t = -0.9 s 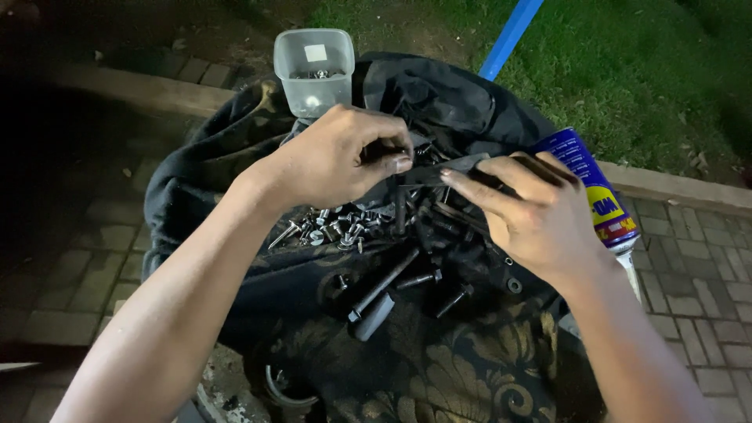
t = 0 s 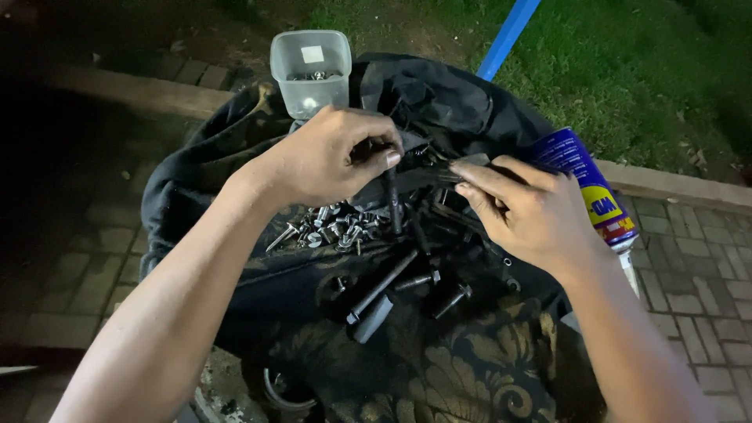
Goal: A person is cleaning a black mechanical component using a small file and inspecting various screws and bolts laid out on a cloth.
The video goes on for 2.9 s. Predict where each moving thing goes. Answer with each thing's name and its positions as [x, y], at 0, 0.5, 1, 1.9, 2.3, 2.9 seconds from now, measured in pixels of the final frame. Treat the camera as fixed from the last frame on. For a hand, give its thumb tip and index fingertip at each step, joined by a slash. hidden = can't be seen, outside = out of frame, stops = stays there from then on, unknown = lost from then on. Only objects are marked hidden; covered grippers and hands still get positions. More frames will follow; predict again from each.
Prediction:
green-handled wire brush: [468, 179] [478, 187] stops
left hand: [396, 158]/[398, 160] [406, 169]/[397, 166] stops
right hand: [465, 187]/[455, 166] [444, 198]/[481, 186] [446, 193]/[494, 194] stops

